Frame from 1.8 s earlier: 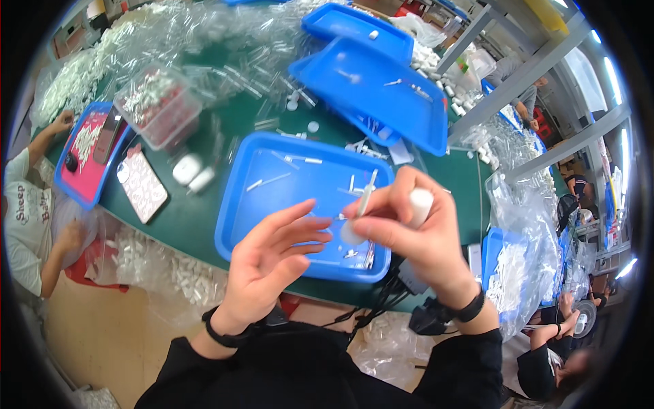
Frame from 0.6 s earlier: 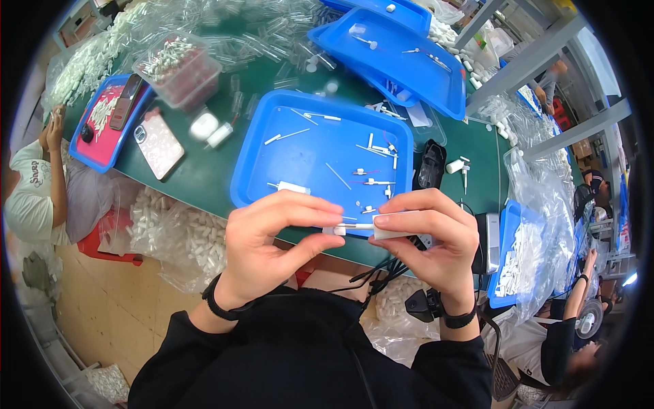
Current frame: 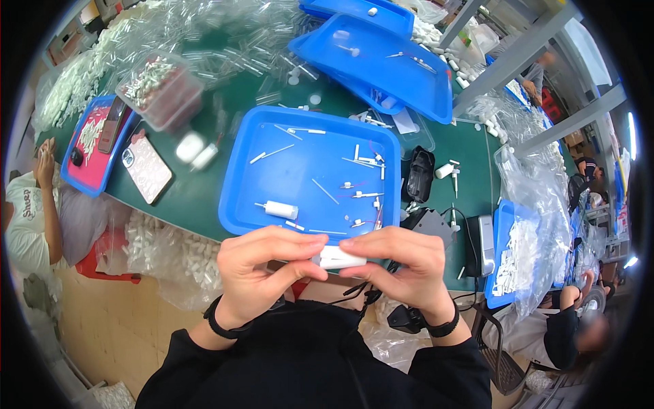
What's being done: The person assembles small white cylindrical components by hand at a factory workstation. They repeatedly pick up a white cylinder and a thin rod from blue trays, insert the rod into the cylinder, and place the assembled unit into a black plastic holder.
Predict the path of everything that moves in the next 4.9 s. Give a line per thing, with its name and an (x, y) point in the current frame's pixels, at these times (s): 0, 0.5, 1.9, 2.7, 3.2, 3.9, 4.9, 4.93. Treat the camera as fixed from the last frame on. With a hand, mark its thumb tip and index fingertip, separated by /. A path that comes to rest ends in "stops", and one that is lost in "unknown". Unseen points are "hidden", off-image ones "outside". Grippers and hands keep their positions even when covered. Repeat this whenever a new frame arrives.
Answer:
white cylinder: (342, 258) (293, 229) (266, 209) (332, 251) (345, 266) (345, 281) (336, 276) (336, 278)
thin rod with round cap and red wires: (319, 258) (269, 225) (238, 215) (305, 249) (319, 263) (323, 278) (317, 271) (317, 272)
clear plastic tube: hidden hidden (317, 163) (363, 258) (378, 274) (355, 285) (338, 277) (338, 279)
left hand: (317, 266)/(317, 246) (281, 242)/(272, 217) (251, 223)/(246, 205) (317, 258)/(319, 244) (323, 274)/(322, 252) (313, 279)/(318, 267) (317, 289)/(317, 257) (316, 290)/(317, 259)
right hand: (346, 273)/(348, 247) (464, 162)/(462, 164) (327, 181)/(315, 156) (357, 270)/(359, 244) (350, 279)/(364, 255) (335, 287)/(347, 270) (335, 290)/(336, 282) (335, 292)/(336, 284)

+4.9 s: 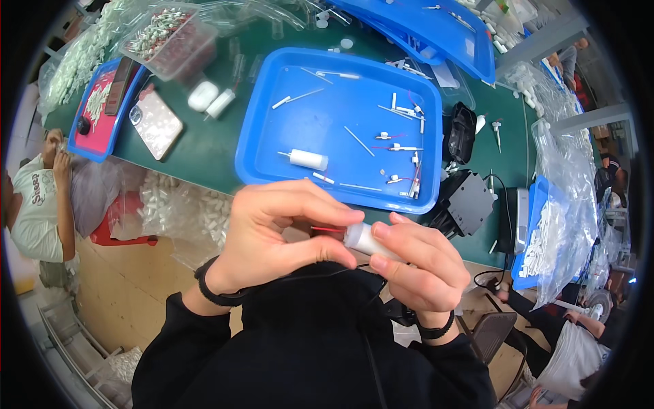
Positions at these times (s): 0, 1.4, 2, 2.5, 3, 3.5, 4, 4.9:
white cylinder: (374, 243) (387, 240) (395, 234) (403, 219) (399, 223) (385, 217) (407, 212) (337, 127)
thin rod with round cap and red wires: (352, 235) (392, 225) (405, 222) (411, 205) (403, 215) (391, 206) (411, 211) (324, 119)
clear plastic tube: (376, 244) (387, 240) (395, 235) (403, 220) (399, 224) (385, 218) (406, 213) (337, 127)
left hand: (348, 256)/(352, 218) (360, 228)/(356, 184) (333, 209)/(329, 183) (328, 207)/(327, 185) (313, 206)/(317, 184) (314, 201)/(313, 184) (288, 191)/(289, 176) (277, 189)/(278, 176)
right hand: (370, 260)/(374, 251) (398, 196)/(381, 245) (418, 205)/(386, 216) (429, 182)/(406, 232) (411, 193)/(399, 240) (408, 182)/(384, 229) (413, 169)/(394, 232) (288, 39)/(290, 25)

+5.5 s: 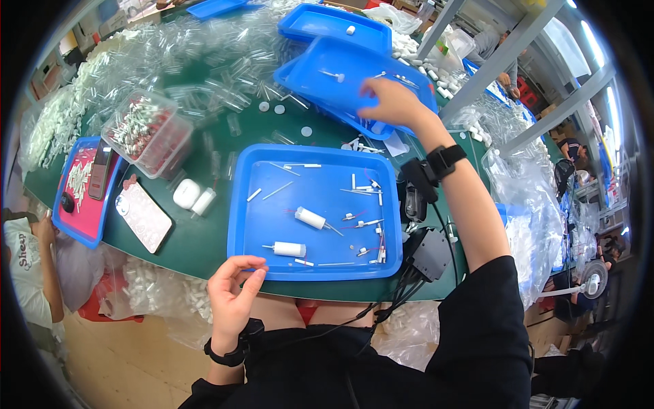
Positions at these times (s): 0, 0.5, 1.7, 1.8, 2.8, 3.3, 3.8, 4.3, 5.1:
white cylinder: (310, 218) (310, 218) (255, 286) (235, 308) hidden hidden hidden hidden hidden
clear plastic tube: (310, 218) (310, 218) (255, 286) (235, 308) hidden hidden hidden hidden hidden
assembled white cylinder with rod: (289, 249) (289, 249) (263, 264) (246, 286) hidden hidden hidden hidden hidden
blue tray with red corner mark: (353, 80) (357, 65) (364, 65) (362, 59) (417, 101) (323, 203) (266, 219) (253, 227) (264, 221)
left hand: (262, 272)/(260, 261) (265, 270)/(264, 258) (271, 282)/(261, 250) (257, 303)/(246, 269) (184, 284)/(173, 288) (206, 270)/(225, 261) (164, 292)/(173, 272) (153, 302)/(159, 284) (178, 300)/(183, 281)
right hand: (362, 110)/(361, 99) (400, 101)/(397, 91) (407, 90)/(407, 76) (407, 92)/(408, 78) (493, 190)/(488, 175) (384, 272)/(377, 262) (364, 157)/(362, 151) (375, 111)/(365, 107) (362, 91)/(355, 91)

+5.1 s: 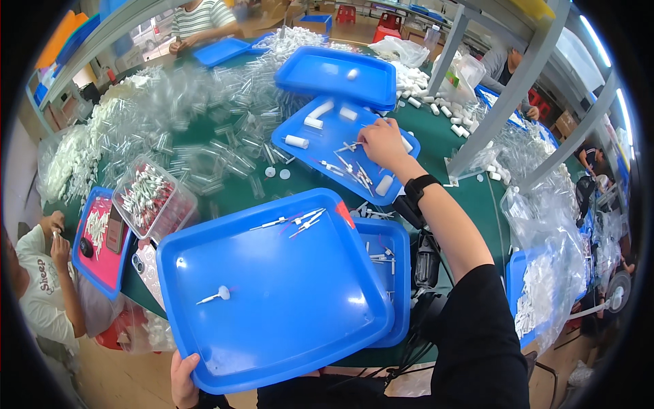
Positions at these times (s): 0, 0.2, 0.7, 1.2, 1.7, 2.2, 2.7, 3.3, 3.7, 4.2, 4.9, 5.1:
blue tray with red corner mark: (272, 289) (277, 287) (293, 278) (288, 266) (287, 262) (289, 262) (297, 261) (307, 274) stops
thin white rod with wires: (353, 145) (373, 120) (402, 136) (445, 214) (425, 268) (409, 259) (384, 352) outside (286, 391) (272, 370) (274, 362) (295, 364)
clear plastic bag: (544, 245) (544, 245) (544, 245) (544, 245) (544, 245) (544, 245) (544, 245) (544, 245) (544, 245) (582, 199) (557, 170) (527, 202)
left hand: (192, 357)/(197, 338) (198, 354)/(203, 337) (213, 341)/(222, 327) (205, 333)/(206, 315) (210, 341)/(213, 322) (203, 353)/(208, 336) (207, 333)/(215, 319) outside (284, 391)/(287, 386) (265, 369)/(270, 365) (266, 362)/(271, 358) (288, 367)/(286, 359)
right hand: (371, 142)/(363, 142) (374, 122)/(369, 113) (410, 132)/(403, 123) (449, 226)/(439, 217) (431, 284)/(423, 274) (390, 285)/(409, 249) (398, 374)/(384, 361) outside (536, 281)/(580, 261) (602, 206)/(601, 199) (563, 195)/(569, 177) (487, 231)/(509, 189)

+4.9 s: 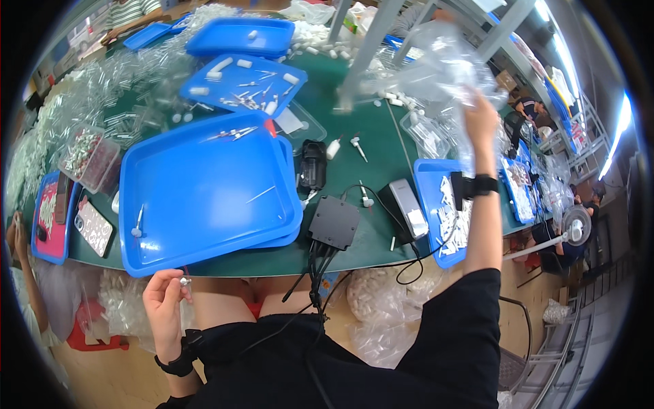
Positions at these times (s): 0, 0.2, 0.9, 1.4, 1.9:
blue tray with red corner mark: (204, 191) (204, 191) (204, 191) (197, 192) (199, 174)
thin white rod with wires: (185, 281) (198, 275) (211, 264) (218, 226) (219, 208)
clear plastic bag: (445, 74) (409, 99) stops
left hand: (175, 278)/(179, 274) (189, 273)/(187, 266) (209, 266)/(201, 252) (136, 256)/(123, 247) (115, 240)/(126, 233)
right hand: (463, 100)/(467, 84) (383, 141)/(397, 99) (218, 277)/(224, 262) (263, 176)/(285, 156) (301, 136)/(302, 146)

